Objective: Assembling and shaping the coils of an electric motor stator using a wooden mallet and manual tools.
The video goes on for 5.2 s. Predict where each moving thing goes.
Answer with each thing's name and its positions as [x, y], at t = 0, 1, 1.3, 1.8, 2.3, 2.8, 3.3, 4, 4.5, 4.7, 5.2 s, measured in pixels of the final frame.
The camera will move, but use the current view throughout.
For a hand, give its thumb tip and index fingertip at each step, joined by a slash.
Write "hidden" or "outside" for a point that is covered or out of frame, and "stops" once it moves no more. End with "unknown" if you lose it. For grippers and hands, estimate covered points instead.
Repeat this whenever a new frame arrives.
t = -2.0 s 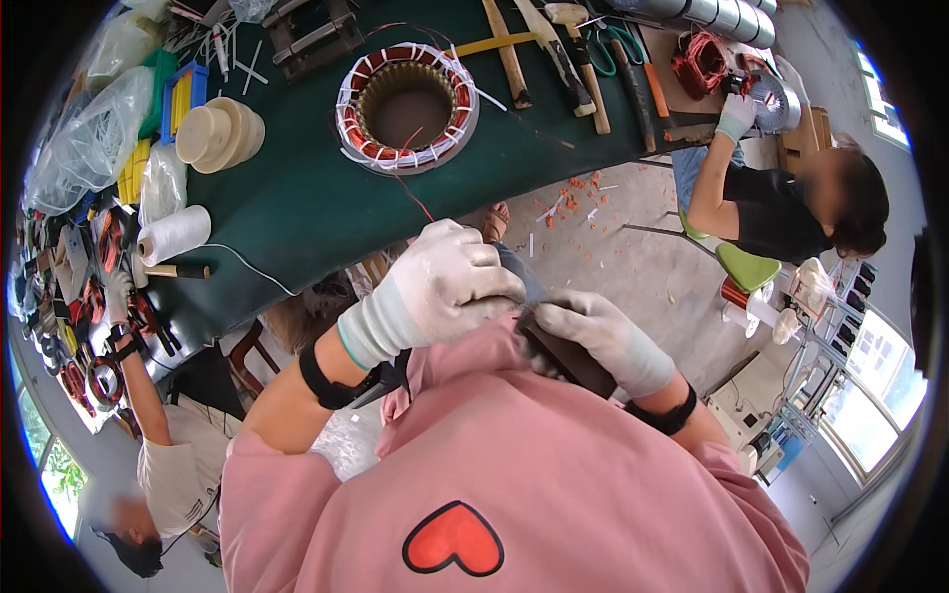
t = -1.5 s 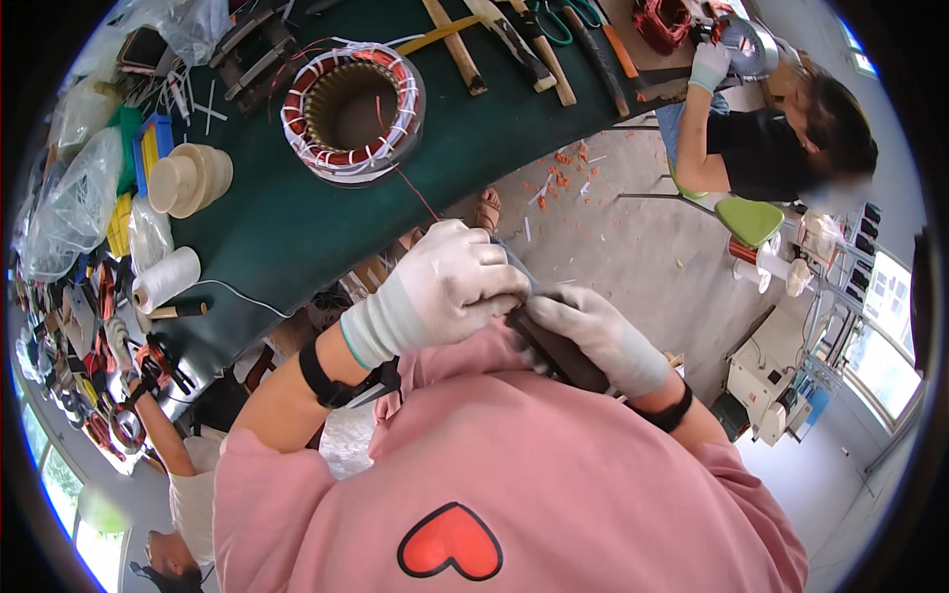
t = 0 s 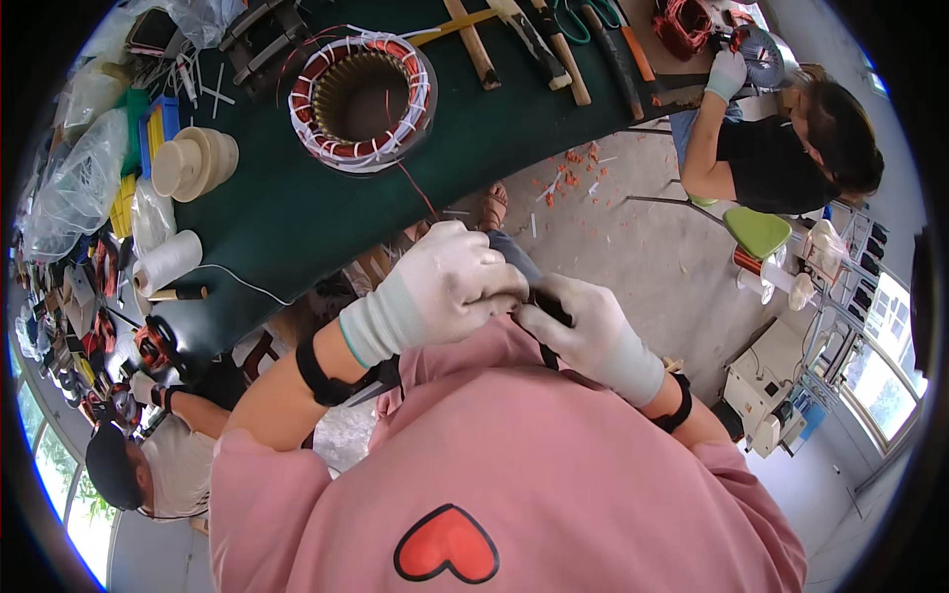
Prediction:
copper-wound motor stator with white lacing: [362, 102] [362, 102] [362, 102] [362, 102] [362, 102] [362, 102] [362, 102] [366, 105] [336, 121] [333, 112] [331, 111]
folded dark sandpaper: [550, 314] [594, 366] [594, 369] [573, 345] [551, 318] [580, 354] [599, 364] [584, 300] [575, 286] [572, 292] [566, 309]
left hand: [503, 316]/[513, 306] [501, 313]/[519, 301] [507, 316]/[518, 303] [505, 307]/[515, 296] [512, 314]/[519, 299] [505, 315]/[517, 301] [478, 332]/[486, 314] [426, 144]/[403, 121] [408, 131]/[403, 111] [402, 156]/[409, 139] [442, 265]/[453, 217]
right hand: [528, 317]/[527, 308] [568, 314]/[553, 351] [568, 314]/[550, 355] [540, 330]/[539, 327] [527, 329]/[539, 307] [552, 306]/[535, 341] [584, 305]/[560, 337] [601, 232]/[556, 256] [584, 212]/[541, 241] [585, 222]/[542, 248] [545, 267]/[518, 271]

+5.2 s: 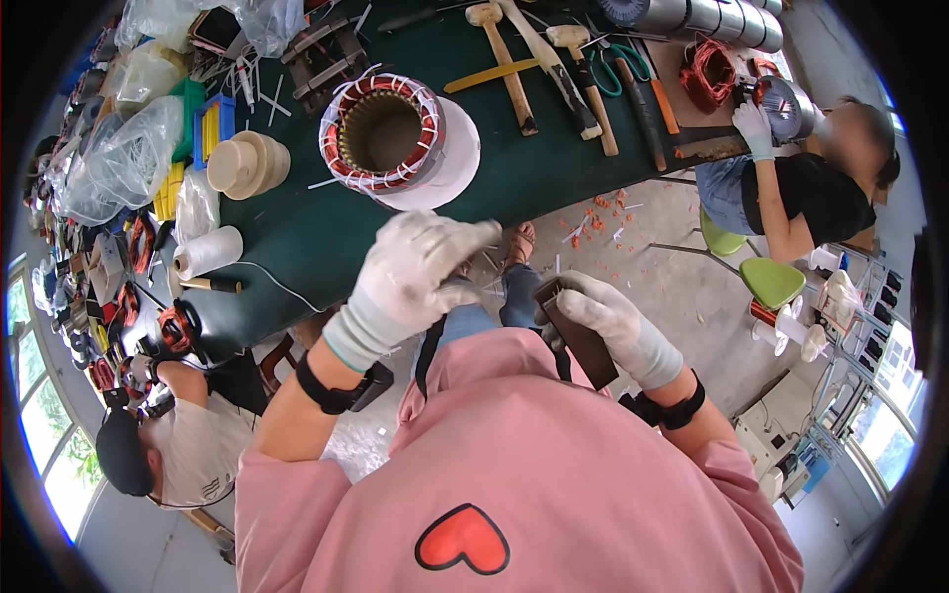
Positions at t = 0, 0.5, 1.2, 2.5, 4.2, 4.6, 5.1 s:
folded dark sandpaper: [577, 335] [525, 329] [523, 332] [566, 363] [596, 370] [555, 350] [568, 353]
left hand: [472, 287]/[486, 245] [417, 255]/[425, 242] [460, 277]/[473, 262] [499, 303]/[511, 296] [503, 298]/[526, 292] stops
right hand: [561, 296]/[538, 299] [491, 284]/[487, 293] [512, 281]/[494, 294] [543, 322]/[530, 339] [565, 310]/[542, 342] [558, 286]/[526, 318] [545, 319]/[537, 322]

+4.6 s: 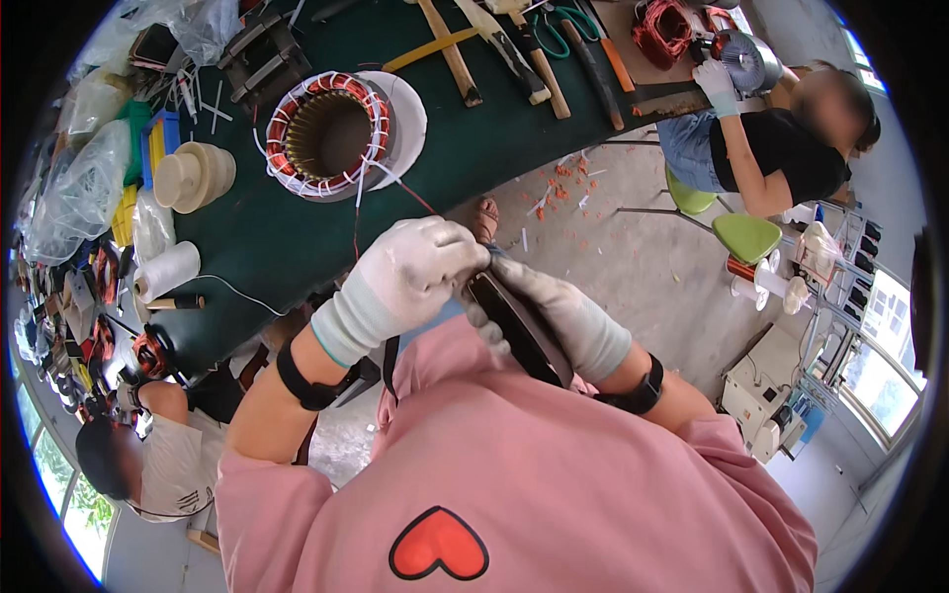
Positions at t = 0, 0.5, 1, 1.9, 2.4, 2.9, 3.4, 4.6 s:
folded dark sandpaper: [519, 328] [535, 330] [548, 297] [552, 340] [520, 298] [540, 240] [568, 306] [561, 348]
left hand: [455, 276]/[477, 266] [460, 278]/[475, 270] [457, 282]/[470, 273] [457, 284]/[474, 270] [445, 291]/[462, 281] [394, 139]/[384, 122] [460, 269]/[476, 253] [476, 317]/[498, 304]
right hand: [514, 259]/[484, 297] [504, 295]/[497, 300] [514, 300]/[519, 292] [526, 274]/[500, 311] [501, 307]/[506, 283] [513, 263]/[527, 219] [542, 308]/[530, 283] [526, 302]/[518, 335]

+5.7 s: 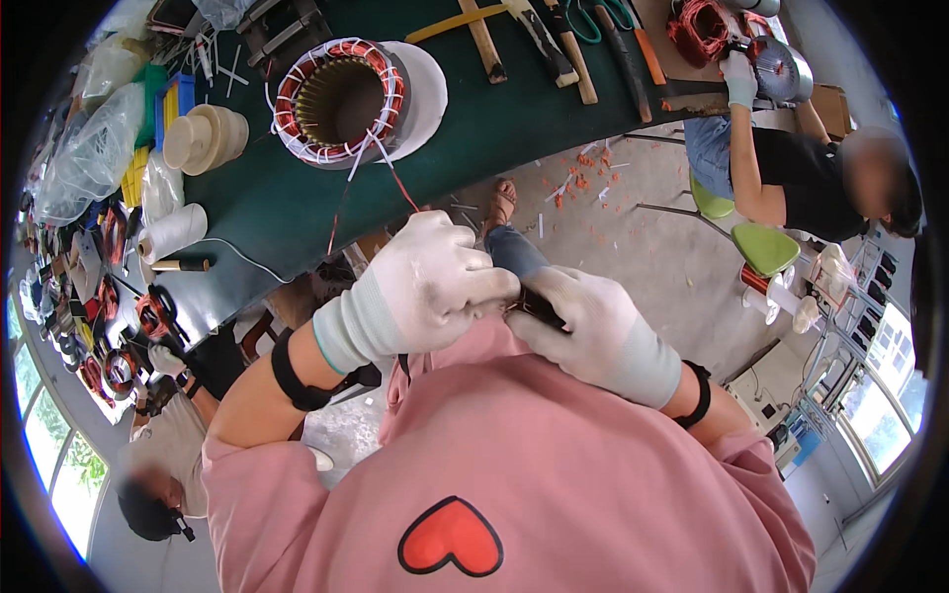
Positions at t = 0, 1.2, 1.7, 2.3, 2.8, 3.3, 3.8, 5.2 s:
copper-wound motor stator with white lacing: [340, 102] [340, 102] [340, 102] [340, 102] [340, 102] [340, 102] [340, 102] [284, 398]
folded dark sandpaper: [540, 311] [613, 364] [660, 351] [720, 301] outside [307, 305] [148, 236] hidden
left hand: [477, 315]/[499, 298] [484, 306]/[509, 293] [498, 296]/[519, 286] [505, 290]/[523, 274] [521, 289]/[535, 274] [389, 456]/[390, 449] [247, 186]/[246, 177] [303, 406]/[295, 405]
right hand: [526, 326]/[536, 311] [560, 305]/[542, 358] [561, 287]/[543, 329] [574, 298]/[576, 283] [574, 275]/[561, 308] [330, 253]/[342, 220] [533, 145]/[525, 144] [272, 307]/[288, 321]

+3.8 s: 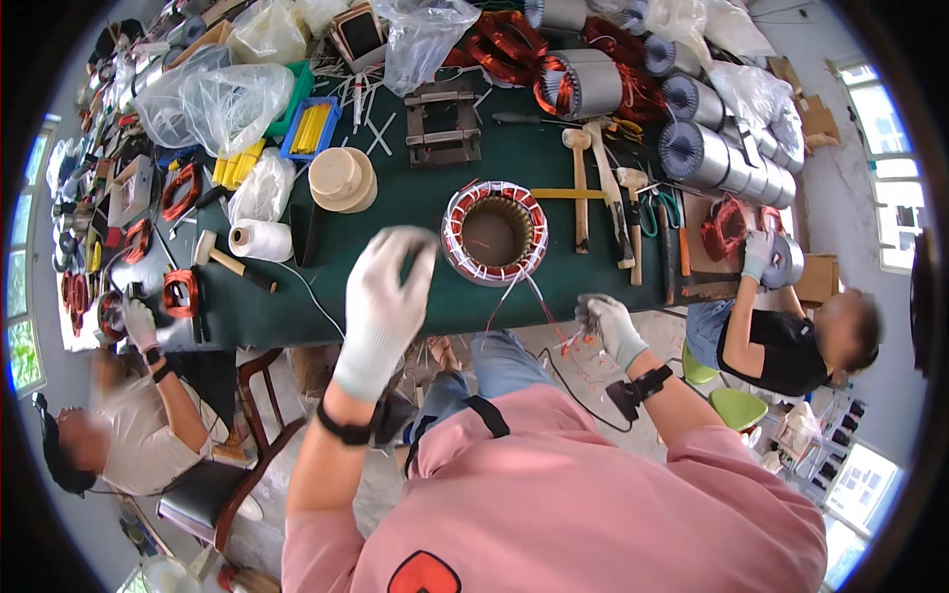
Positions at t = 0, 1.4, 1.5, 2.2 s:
copper-wound motor stator with white lacing: [494, 233] [327, 456] [322, 477] outside
left hand: [429, 256]/[428, 248] [339, 451]/[325, 448] [330, 468]/[317, 465] [297, 590]/[301, 587]
right hand: [586, 299]/[578, 297] [337, 353]/[339, 371] [322, 378]/[326, 395] [273, 548]/[285, 551]

